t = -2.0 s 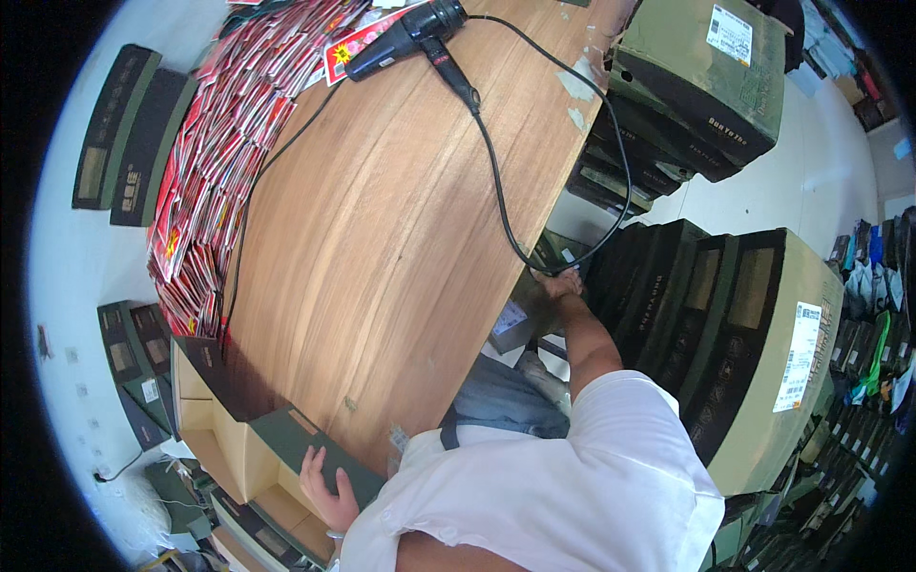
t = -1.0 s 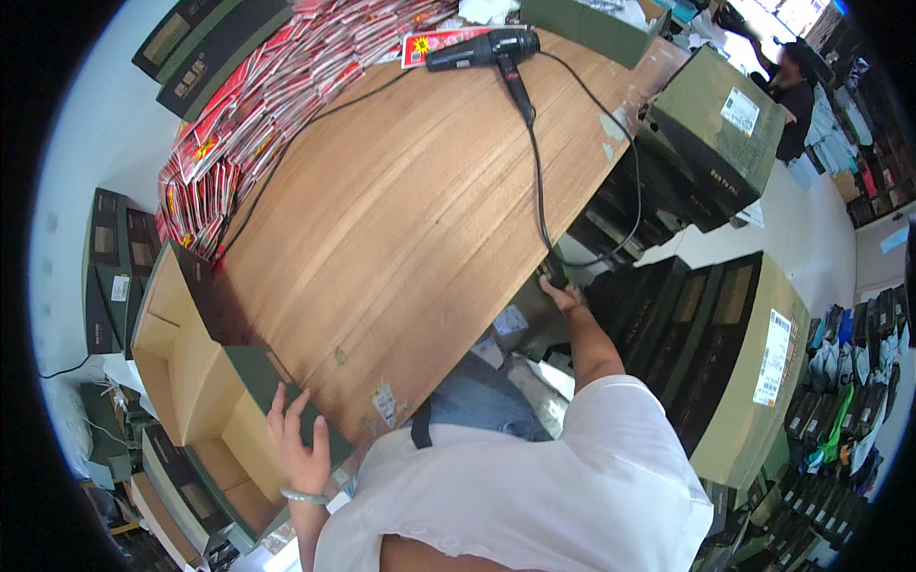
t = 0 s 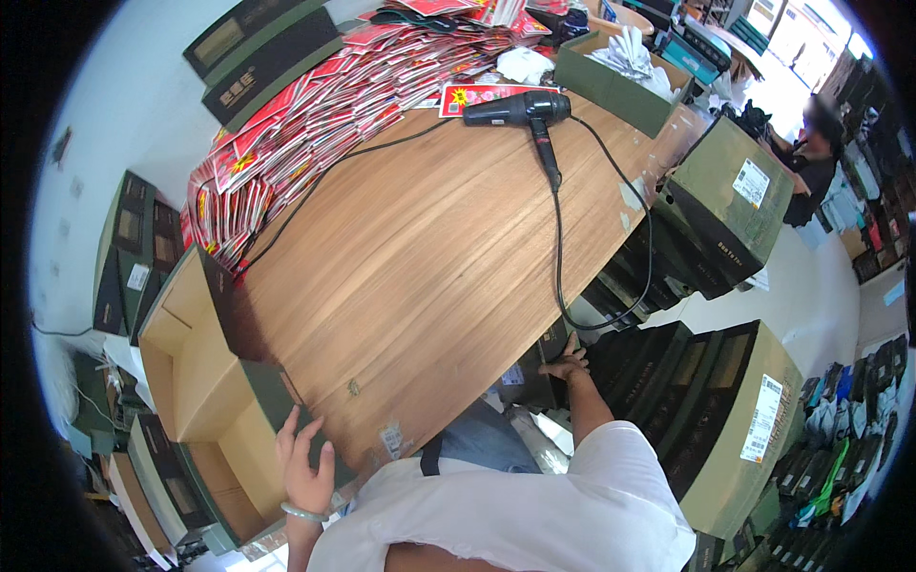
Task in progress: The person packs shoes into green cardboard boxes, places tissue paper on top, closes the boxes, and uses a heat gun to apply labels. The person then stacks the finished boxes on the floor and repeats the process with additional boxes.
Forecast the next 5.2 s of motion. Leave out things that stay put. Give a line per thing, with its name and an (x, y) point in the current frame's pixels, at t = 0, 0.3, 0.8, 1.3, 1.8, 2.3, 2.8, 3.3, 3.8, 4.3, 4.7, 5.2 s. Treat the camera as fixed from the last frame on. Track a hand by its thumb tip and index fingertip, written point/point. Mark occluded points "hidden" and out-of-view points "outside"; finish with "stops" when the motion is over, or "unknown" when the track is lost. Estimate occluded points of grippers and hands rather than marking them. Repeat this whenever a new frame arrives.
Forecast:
green shoebox with shipping label: (537, 369) (546, 370) (561, 359) (617, 403) (409, 431) (359, 382) (424, 323) (376, 299) (376, 293) (317, 327) (335, 291) (354, 279)
white tissue paper: hidden hidden hidden hidden hidden hidden hidden hidden hidden (263, 424) (263, 424) (364, 384)
left hand: (327, 449)/(318, 426) (331, 449)/(320, 426) (341, 445)/(325, 422) (350, 446)/(334, 420) (339, 454)/(333, 442) (327, 480)/(316, 459) (317, 313)/(316, 308) (304, 384)/(307, 384) (309, 360)/(315, 361) (168, 332)/(207, 297) (316, 411)/(310, 378) (339, 423)/(335, 411)
right hand: (536, 371)/(577, 335) (531, 362)/(582, 334) (576, 322)/(618, 340) (647, 382)/(719, 334) (332, 405)/(370, 291) (243, 308)/(207, 305) (499, 338)/(540, 330) (485, 231)/(487, 218) (531, 217)/(533, 200) (545, 158)/(494, 155) (438, 316)/(429, 302) (465, 345)/(484, 329)

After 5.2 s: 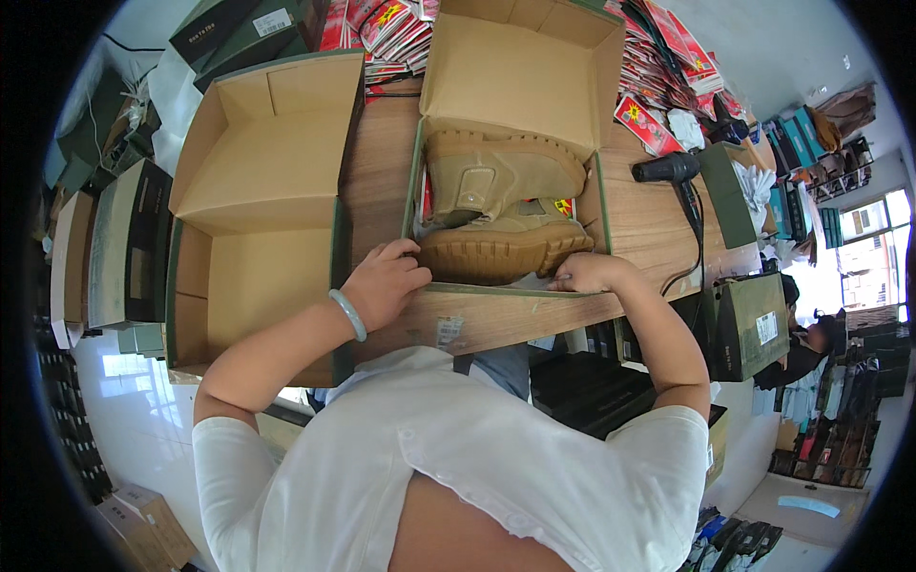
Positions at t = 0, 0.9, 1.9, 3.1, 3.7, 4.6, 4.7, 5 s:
olive Dun Yu Zhe shoebox: (265, 226) (265, 226) (265, 226) (265, 226) (265, 226) (232, 263) (234, 264) (259, 246)
green shoebox with shipping label: (511, 186) (512, 186) (493, 220) (522, 219) (503, 244) (484, 251) stops
white tissue paper: (534, 282) (558, 257) (539, 302) (539, 302) hidden hidden hidden hidden
left hand: (411, 293)/(422, 281) (416, 294)/(421, 285) (303, 208)/(319, 192) (332, 209)/(349, 183) (349, 152)/(364, 158) (241, 360)/(249, 367) (244, 363)/(253, 371) (269, 364)/(275, 374)
right hand: (549, 293)/(562, 291) (605, 208)/(603, 203) (593, 237)/(565, 227) (616, 224)/(638, 186) (603, 314)/(623, 275) (460, 178)/(462, 155) (426, 170)/(431, 153) (338, 140)/(340, 145)

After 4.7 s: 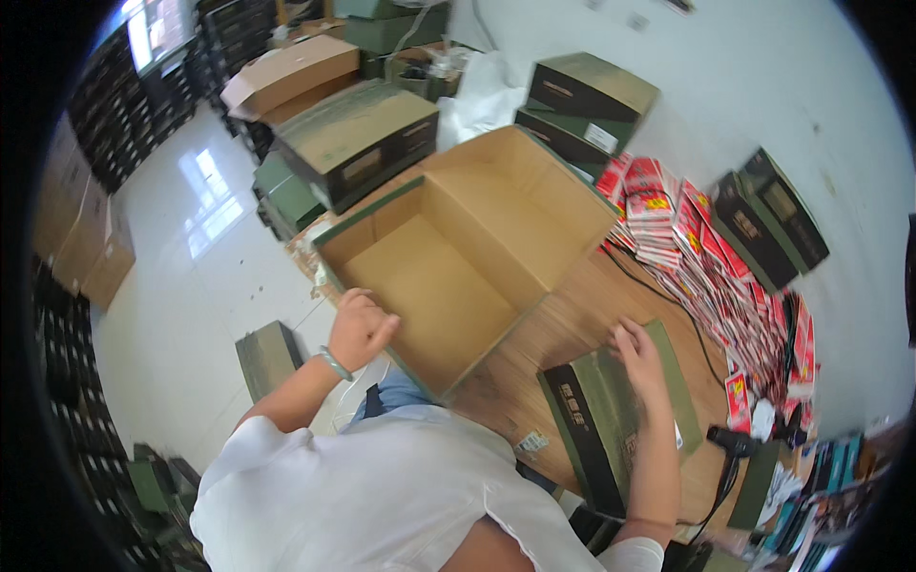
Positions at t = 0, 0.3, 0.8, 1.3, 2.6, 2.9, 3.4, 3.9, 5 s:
olive Dun Yu Zhe shoebox: (461, 260) (470, 265) (433, 274) (419, 295) (363, 112) stops
left hand: (399, 321)/(394, 331) (413, 342)/(406, 351) (348, 334)/(342, 318) (362, 343)/(368, 327) (290, 229)/(295, 235) (314, 215)/(305, 242) (302, 222)/(299, 246) (267, 227)/(266, 264) (288, 238)/(282, 283)
right hand: (623, 335)/(625, 325) (577, 260)/(569, 263) (569, 328)/(568, 296) (489, 353)/(518, 313) (427, 293)/(441, 269) (402, 284)/(411, 257) unknown

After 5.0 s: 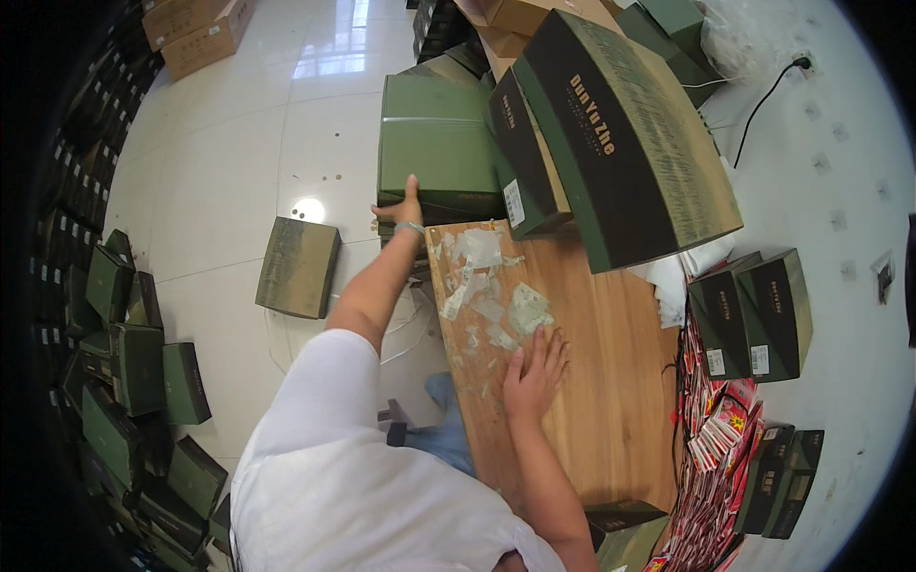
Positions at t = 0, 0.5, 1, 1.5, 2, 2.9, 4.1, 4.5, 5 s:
green Kaidejia shoebox without label: (437, 140) (440, 154) (434, 155) (440, 156) (437, 156) (412, 153) (426, 165) stops
left hand: (414, 178)/(370, 211) (373, 177)/(359, 176) (377, 150)/(398, 116) (373, 147)/(395, 117) (370, 148)/(394, 119) (350, 136)/(377, 113) (690, 187)/(686, 166) (663, 130)/(649, 115) (771, 175)/(761, 147)

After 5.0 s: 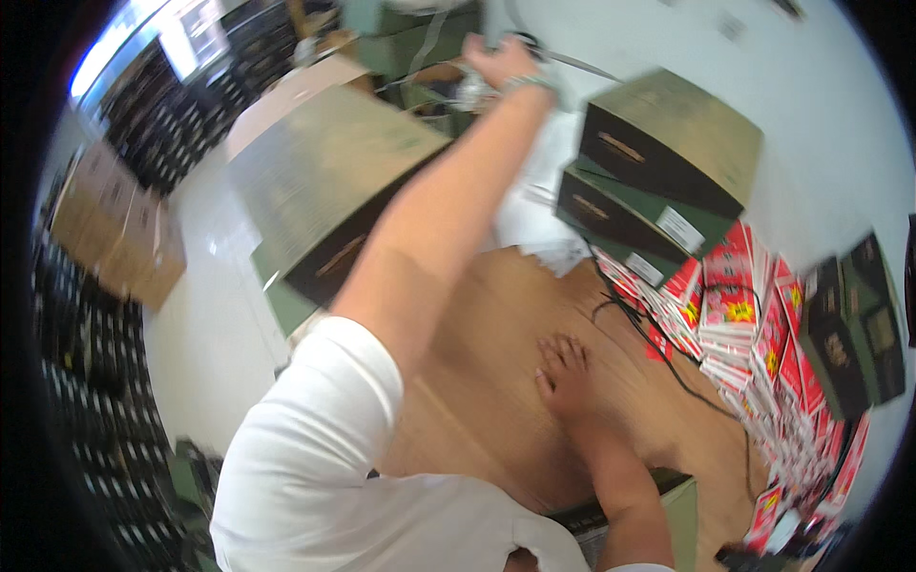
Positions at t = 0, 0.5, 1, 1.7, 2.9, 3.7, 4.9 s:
black-handled scissors: (522, 47) (371, 431) (406, 434) (328, 419) (290, 329) (303, 318) (507, 365)
left hand: (501, 45)/(466, 36) (354, 427)/(354, 409) (399, 448)/(393, 429) (340, 446)/(346, 442) (273, 326)/(305, 330) (294, 307)/(312, 318) (479, 389)/(481, 379)
right hand: (540, 374)/(544, 342) (563, 357)/(572, 331) (478, 398)/(480, 374) (482, 401)/(483, 377) (483, 414)/(484, 389) (482, 416)/(481, 391) (486, 364)/(478, 369)

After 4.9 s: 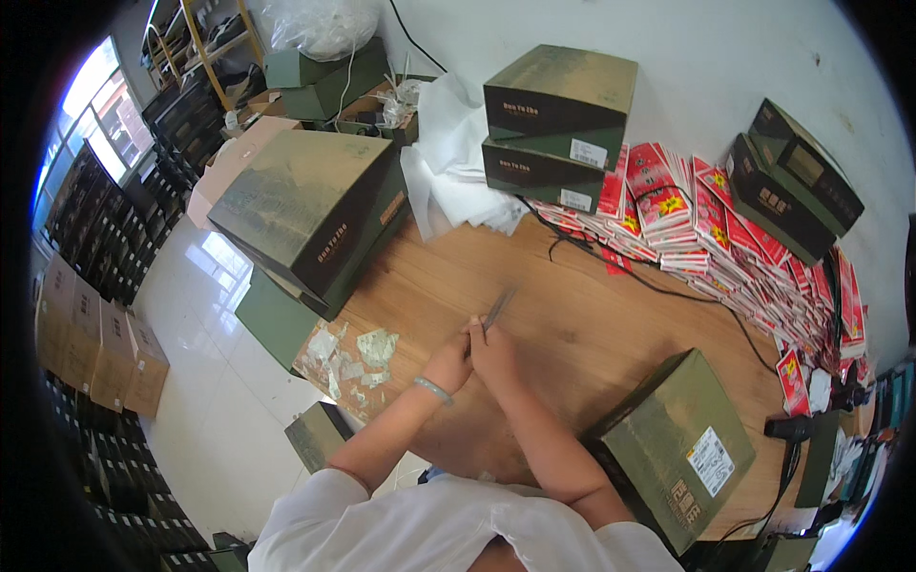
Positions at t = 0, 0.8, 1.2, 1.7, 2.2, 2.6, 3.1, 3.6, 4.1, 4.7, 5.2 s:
green shoebox with shipping label: (673, 450) (673, 450) (673, 450) (673, 450) (673, 450) (673, 450) (673, 450) (694, 461) (717, 445) stops
green Kaidejia shoebox without label: (275, 317) (275, 317) (275, 317) (275, 317) (275, 317) (289, 311) (271, 319) (204, 386) (410, 387) (522, 375) (519, 398)
black-handled scissors: (490, 317) (457, 176) (382, 117) hidden hidden hidden hidden hidden hidden hidden hidden
left hand: (474, 347)/(473, 340) (428, 318)/(424, 298) (447, 310)/(444, 295) (451, 307)/(449, 294) (343, 350)/(343, 347) (289, 368)/(305, 383) (282, 365)/(298, 360) (229, 458)/(214, 461) (334, 502)/(286, 512) (378, 364)/(387, 352) (361, 365)/(398, 363)
right hand: (471, 319)/(467, 330) (450, 200)/(465, 196) (397, 115)/(391, 107) (364, 104)/(347, 69) (495, 333)/(518, 311) (493, 386)/(505, 361) (536, 437)/(550, 414) (604, 445)/(613, 436) (668, 452)/(653, 415) (614, 449)/(595, 437) (634, 481)/(611, 464)

